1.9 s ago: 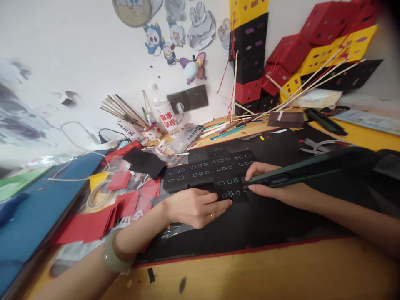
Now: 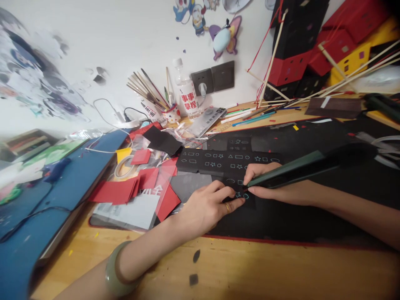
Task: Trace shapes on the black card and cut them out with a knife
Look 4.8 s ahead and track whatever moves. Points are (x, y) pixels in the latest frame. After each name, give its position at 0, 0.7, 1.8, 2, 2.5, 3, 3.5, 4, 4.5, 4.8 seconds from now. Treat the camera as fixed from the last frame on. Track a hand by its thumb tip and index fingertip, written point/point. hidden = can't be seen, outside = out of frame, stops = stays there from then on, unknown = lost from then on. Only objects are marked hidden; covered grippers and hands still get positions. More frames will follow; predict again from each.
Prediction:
black card with traced shapes: (233, 166) (232, 167) (234, 165) (233, 165) (247, 169) (251, 187) stops
dark green utility knife: (303, 167) (302, 169) (304, 164) (326, 150) outside outside outside outside outside outside
left hand: (229, 205)/(246, 199) (226, 202)/(247, 198) (226, 208)/(236, 200) (219, 205)/(229, 201) (272, 217)/(274, 208) (310, 202)/(305, 202) (307, 200)/(302, 190) stops
right hand: (250, 190)/(249, 190) (252, 191)/(250, 189) (252, 189)/(252, 186) (257, 170)/(261, 169) (327, 154)/(330, 155) (322, 164)/(323, 162) (320, 167)/(319, 165) (320, 168)/(320, 167) (323, 172)/(325, 169) (325, 172)/(327, 169)

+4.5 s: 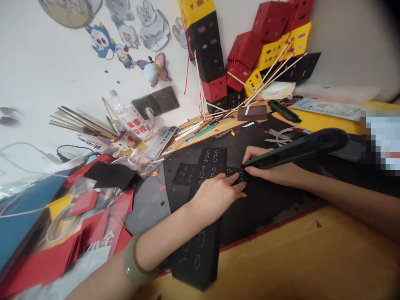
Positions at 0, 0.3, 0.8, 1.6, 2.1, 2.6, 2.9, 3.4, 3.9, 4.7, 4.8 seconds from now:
black card with traced shapes: (204, 197) (202, 197) (200, 186) (189, 173) (190, 175) (191, 175) (191, 175) (188, 174) (190, 174) stops
dark green utility knife: (295, 150) (295, 149) (312, 139) (241, 161) (242, 165) (247, 169) (245, 167) (250, 150) (266, 152) (268, 164) (271, 169)
left hand: (245, 195)/(243, 186) (245, 196)/(243, 186) (240, 196)/(241, 192) (185, 201)/(195, 206) (191, 210)/(206, 203) (191, 210)/(205, 203) (190, 210)/(206, 202) (183, 213)/(196, 203) (207, 203)/(210, 198) (204, 197)/(215, 192) (205, 198)/(214, 193)
right hand: (249, 168)/(248, 167) (249, 169)/(249, 167) (252, 156)/(255, 155) (207, 190)/(208, 188) (209, 193)/(209, 191) (211, 195)/(210, 195) (213, 194)/(212, 194) (212, 173)/(212, 169) (221, 174)/(221, 173) (223, 180)/(222, 178) (224, 180)/(223, 179)

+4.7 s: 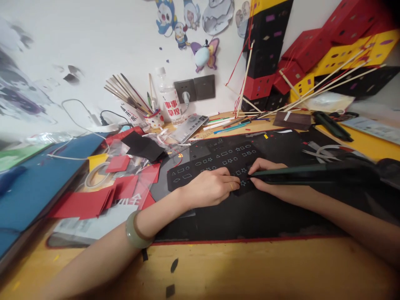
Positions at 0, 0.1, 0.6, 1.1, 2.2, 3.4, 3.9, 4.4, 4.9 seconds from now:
black card with traced shapes: (221, 164) (222, 163) (226, 162) (226, 162) (227, 161) (231, 169) (230, 161) (225, 166) (225, 167)
dark green utility knife: (312, 174) (314, 181) (317, 161) (310, 165) (314, 160) (343, 154) (373, 151) (355, 148) (310, 162)
left hand: (230, 190)/(240, 188) (231, 191)/(239, 188) (233, 189)/(239, 190) (239, 192)/(243, 191) (248, 182)/(248, 184) (234, 209)/(246, 203) (247, 197)/(254, 185) (243, 202)/(247, 193) (244, 199)/(246, 192)
right hand: (252, 178)/(252, 177) (253, 179)/(252, 178) (256, 173)/(258, 172) (258, 176)/(258, 174) (259, 173)/(259, 171) (271, 157)/(272, 156) (281, 149)/(283, 148) (274, 154)/(274, 153) (256, 174)/(255, 174)

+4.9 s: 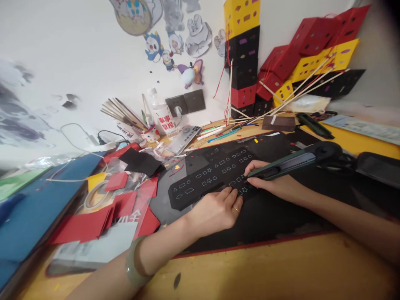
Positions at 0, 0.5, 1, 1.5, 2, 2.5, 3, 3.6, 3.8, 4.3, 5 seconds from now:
black card with traced shapes: (219, 175) (225, 173) (226, 172) (227, 171) (227, 172) (226, 172) (233, 180) (231, 180) (233, 174) stops
dark green utility knife: (294, 163) (295, 170) (294, 171) (295, 173) (299, 175) (298, 171) (290, 178) (285, 188) (287, 184) (284, 177) (289, 188)
left hand: (239, 205)/(241, 197) (231, 205)/(235, 200) (231, 205)/(236, 201) (231, 206)/(241, 201) (229, 205)/(241, 201) (230, 207)/(240, 201) (218, 201)/(228, 209) (219, 202)/(226, 199) (221, 194)/(222, 191) (222, 199)/(230, 196) (223, 200)/(228, 195)
right hand: (248, 179)/(247, 178) (247, 186)/(248, 186) (247, 187)/(247, 187) (246, 189)/(246, 188) (249, 190)/(250, 188) (250, 189)/(249, 188) (241, 193)/(242, 190) (236, 194)/(237, 192) (235, 191)/(236, 187) (237, 191)/(239, 191) (238, 194)/(240, 194)

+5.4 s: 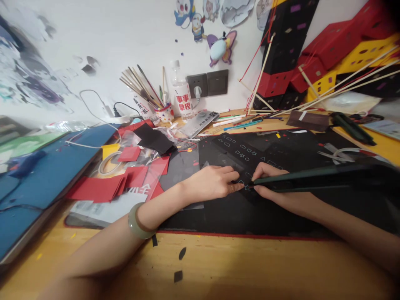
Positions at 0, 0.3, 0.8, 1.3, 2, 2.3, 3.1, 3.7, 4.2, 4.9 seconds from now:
black card with traced shapes: (253, 166) (252, 161) (257, 162) (235, 165) (232, 167) (232, 166) (232, 166) (235, 157) (229, 149) (222, 149)
dark green utility knife: (319, 179) (351, 167) (344, 144) (348, 130) (333, 159) (332, 161) (333, 161) (358, 157) (363, 156) (364, 158)
left hand: (237, 188)/(240, 185) (242, 191)/(240, 188) (291, 216)/(288, 201) (272, 193)/(272, 183) (260, 193)/(267, 185) (261, 193)/(266, 185) (259, 193)/(266, 185) (260, 182)/(260, 180) (243, 171)/(257, 150) (243, 169)/(237, 173)
right hand: (256, 184)/(259, 183) (279, 160)/(282, 160) (281, 165)/(283, 164) (277, 146)/(278, 145) (272, 166)/(272, 165) (272, 167)/(270, 166) (274, 169)/(274, 168) (280, 162)/(280, 160) (282, 158)/(281, 158) (280, 157)/(279, 156)

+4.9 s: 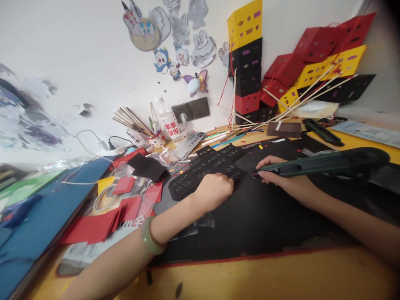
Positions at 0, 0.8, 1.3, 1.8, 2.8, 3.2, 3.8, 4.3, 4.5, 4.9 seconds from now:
black card with traced shapes: (209, 168) (219, 178) (219, 178) (220, 177) (236, 182) (237, 182) (237, 182) (237, 182) (238, 182) (218, 186)
dark green utility knife: (323, 164) (293, 178) (293, 180) (298, 183) (303, 181) (295, 185) (301, 192) (300, 191) (299, 183) (338, 165)
left hand: (231, 186)/(227, 190) (234, 214)/(236, 205) (234, 213)/(236, 206) (232, 213)/(234, 206) (232, 220)/(235, 213) (233, 220)/(235, 213) (233, 220)/(235, 214) (232, 219)/(235, 213) (231, 220)/(235, 213) (246, 224)/(245, 217)
right hand: (259, 171)/(258, 170) (244, 191)/(244, 191) (245, 192)/(244, 192) (246, 195)/(247, 193) (248, 198)/(250, 198) (245, 202)/(247, 201) (246, 205)/(245, 205) (248, 206)/(248, 204) (247, 201)/(250, 201) (263, 167)/(262, 164)

